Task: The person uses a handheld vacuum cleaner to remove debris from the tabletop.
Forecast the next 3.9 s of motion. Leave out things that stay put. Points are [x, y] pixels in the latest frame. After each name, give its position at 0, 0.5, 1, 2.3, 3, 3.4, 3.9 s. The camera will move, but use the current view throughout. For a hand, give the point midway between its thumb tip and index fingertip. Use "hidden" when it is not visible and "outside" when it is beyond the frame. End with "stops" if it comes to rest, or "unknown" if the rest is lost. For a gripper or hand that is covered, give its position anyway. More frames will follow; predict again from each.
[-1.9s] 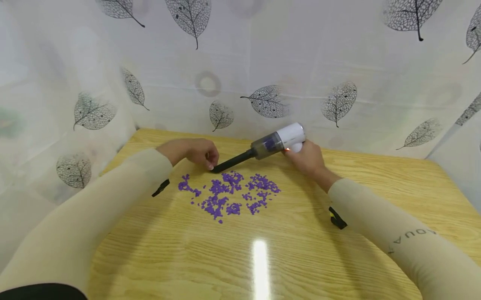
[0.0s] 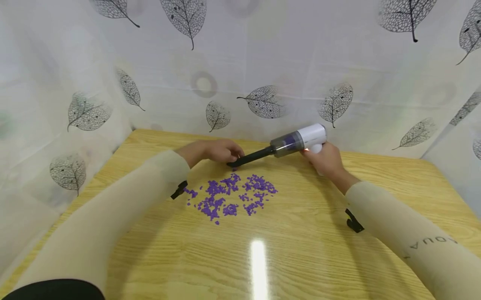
white handheld vacuum cleaner with black nozzle: [289, 143] [295, 144] [296, 145] [295, 148] [305, 146] [314, 148] [319, 149]
left hand: [240, 160] [245, 161] [246, 164] [242, 168] [250, 164] [255, 169] [260, 170]
right hand: [307, 151] [312, 151] [314, 152] [315, 153] [324, 153] [332, 155] [337, 158]

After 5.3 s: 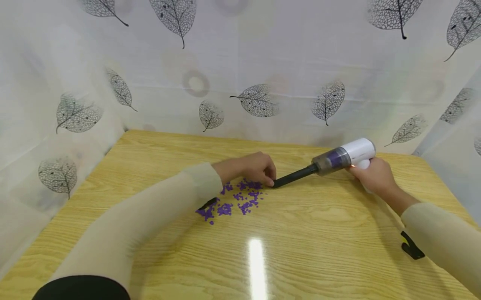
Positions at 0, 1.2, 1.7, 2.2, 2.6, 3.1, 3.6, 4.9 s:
white handheld vacuum cleaner with black nozzle: [333, 161] [326, 157] [322, 154] [319, 150] [314, 148] [309, 147] [308, 149] [315, 157]
left hand: [274, 184] [267, 179] [264, 174] [258, 171] [253, 164] [251, 165] [250, 168] [256, 185]
right hand: [354, 168] [347, 165] [342, 162] [339, 158] [333, 157] [328, 156] [328, 156] [336, 163]

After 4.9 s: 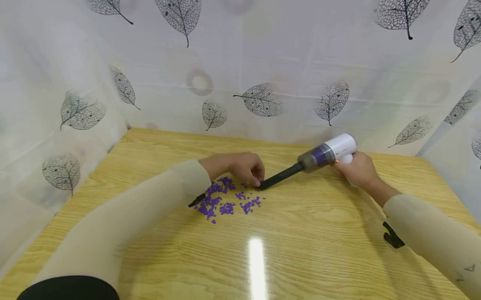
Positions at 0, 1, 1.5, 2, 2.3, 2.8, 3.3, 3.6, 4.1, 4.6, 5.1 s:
white handheld vacuum cleaner with black nozzle: [318, 157] [321, 161] [320, 162] [319, 161] [317, 161] [314, 160] [311, 163] [310, 164] [305, 163] [305, 167] [311, 161]
left hand: [259, 185] [261, 193] [261, 191] [259, 194] [258, 194] [259, 190] [257, 196] [255, 196] [250, 199] [251, 204] [257, 193]
right hand: [339, 163] [342, 167] [342, 168] [340, 168] [338, 168] [334, 167] [332, 168] [331, 169] [326, 169] [327, 170] [333, 167]

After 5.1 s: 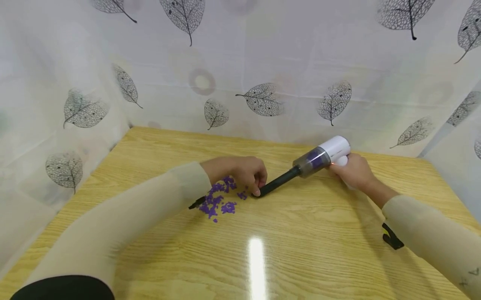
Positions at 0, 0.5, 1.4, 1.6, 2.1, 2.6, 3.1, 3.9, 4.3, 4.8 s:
white handheld vacuum cleaner with black nozzle: [313, 161] [318, 156] [308, 153] [306, 153] [304, 153] [303, 155] [304, 155] [302, 158] [303, 156] [297, 151]
left hand: [259, 192] [265, 181] [252, 178] [249, 181] [248, 179] [247, 182] [246, 183] [246, 186] [248, 178] [242, 172]
right hand: [335, 167] [339, 163] [328, 161] [326, 161] [324, 161] [322, 162] [324, 162] [324, 164] [324, 164] [318, 159]

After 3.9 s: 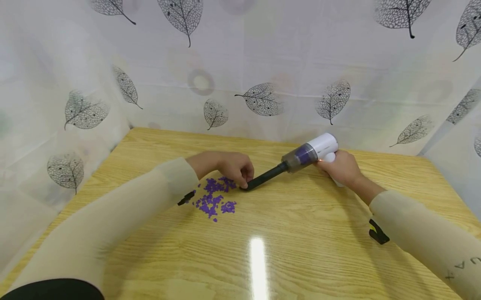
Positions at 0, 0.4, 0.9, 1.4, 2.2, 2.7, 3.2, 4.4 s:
white handheld vacuum cleaner with black nozzle: [301, 157] [302, 155] [296, 151] [291, 150] [287, 150] [292, 149] [295, 152] [287, 152]
left hand: [245, 185] [247, 178] [242, 172] [237, 170] [233, 175] [235, 183] [241, 179] [231, 176]
right hand: [323, 163] [323, 163] [317, 158] [313, 157] [308, 157] [312, 157] [316, 160] [309, 159]

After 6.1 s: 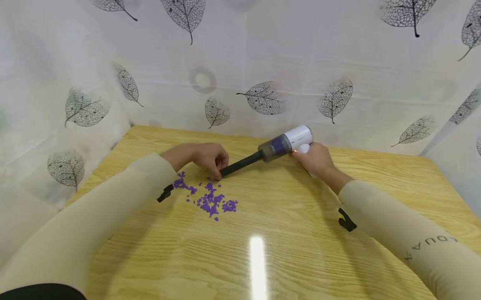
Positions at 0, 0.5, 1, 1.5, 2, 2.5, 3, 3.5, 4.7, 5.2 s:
white handheld vacuum cleaner with black nozzle: [277, 147] [275, 146] [269, 145] [267, 144] [260, 140] [252, 136] [246, 133] [243, 136] [232, 145] [231, 146]
left hand: [219, 175] [220, 172] [216, 170] [213, 167] [203, 163] [198, 153] [194, 147] [192, 153] [180, 176] [180, 180]
right hand: [298, 154] [296, 154] [290, 151] [287, 151] [281, 147] [274, 144] [267, 143] [264, 144] [254, 149] [253, 149]

